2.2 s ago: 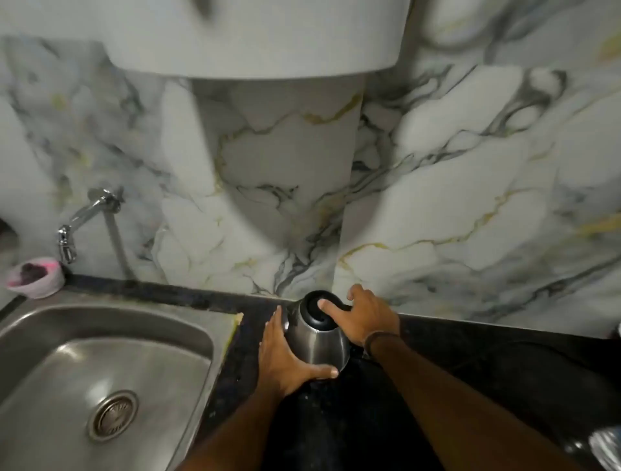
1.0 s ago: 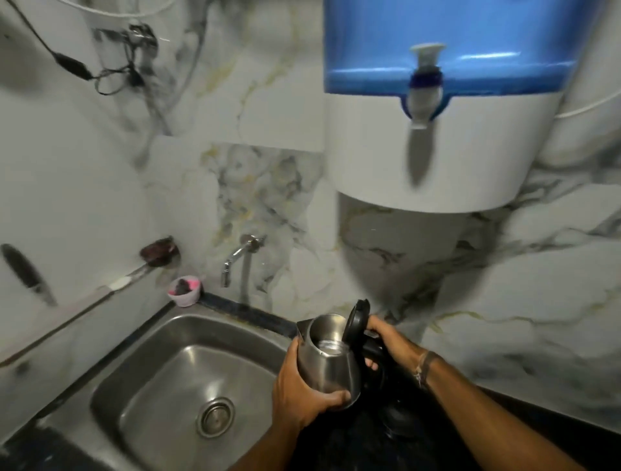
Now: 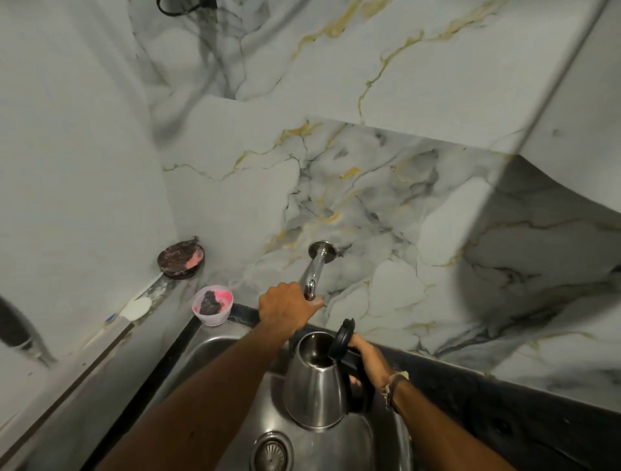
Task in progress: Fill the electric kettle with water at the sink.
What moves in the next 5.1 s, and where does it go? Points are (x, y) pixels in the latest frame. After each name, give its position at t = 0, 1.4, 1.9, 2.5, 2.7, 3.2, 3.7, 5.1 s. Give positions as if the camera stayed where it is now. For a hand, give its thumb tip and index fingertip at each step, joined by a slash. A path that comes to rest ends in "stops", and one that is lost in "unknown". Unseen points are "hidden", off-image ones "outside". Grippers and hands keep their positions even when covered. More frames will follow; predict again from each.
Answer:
stainless steel electric kettle: (318, 381) (302, 368) (304, 372) stops
left hand: (321, 296)/(298, 309) (318, 309)/(302, 303) stops
right hand: (344, 335)/(332, 357) (326, 315)/(317, 335) (327, 318)/(321, 340) (327, 319)/(319, 340) (328, 319)/(319, 340) (329, 318)/(319, 345) stops

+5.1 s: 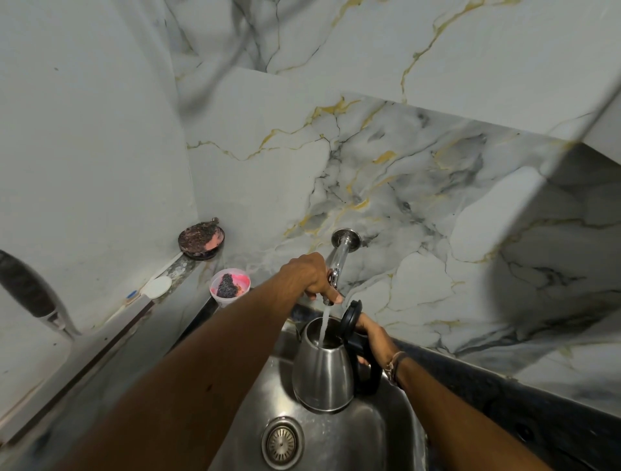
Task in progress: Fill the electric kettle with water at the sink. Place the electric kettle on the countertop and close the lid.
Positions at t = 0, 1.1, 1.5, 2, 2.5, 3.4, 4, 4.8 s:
stainless steel electric kettle: (325, 365) (326, 367) (327, 367) (327, 368) (338, 373) (571, 470) (590, 439) (579, 430)
left hand: (340, 302)/(318, 290) (340, 303)/(318, 290) (341, 301)/(317, 289) (350, 294)/(316, 285) (323, 346)/(290, 309) outside/(547, 427) outside/(546, 403) outside/(526, 392)
right hand: (351, 313)/(339, 337) (351, 314)/(341, 339) (351, 314)/(340, 335) (354, 316)/(339, 338) (369, 325)/(355, 344) (605, 439)/(592, 458) (606, 404)/(599, 424) (593, 405)/(601, 426)

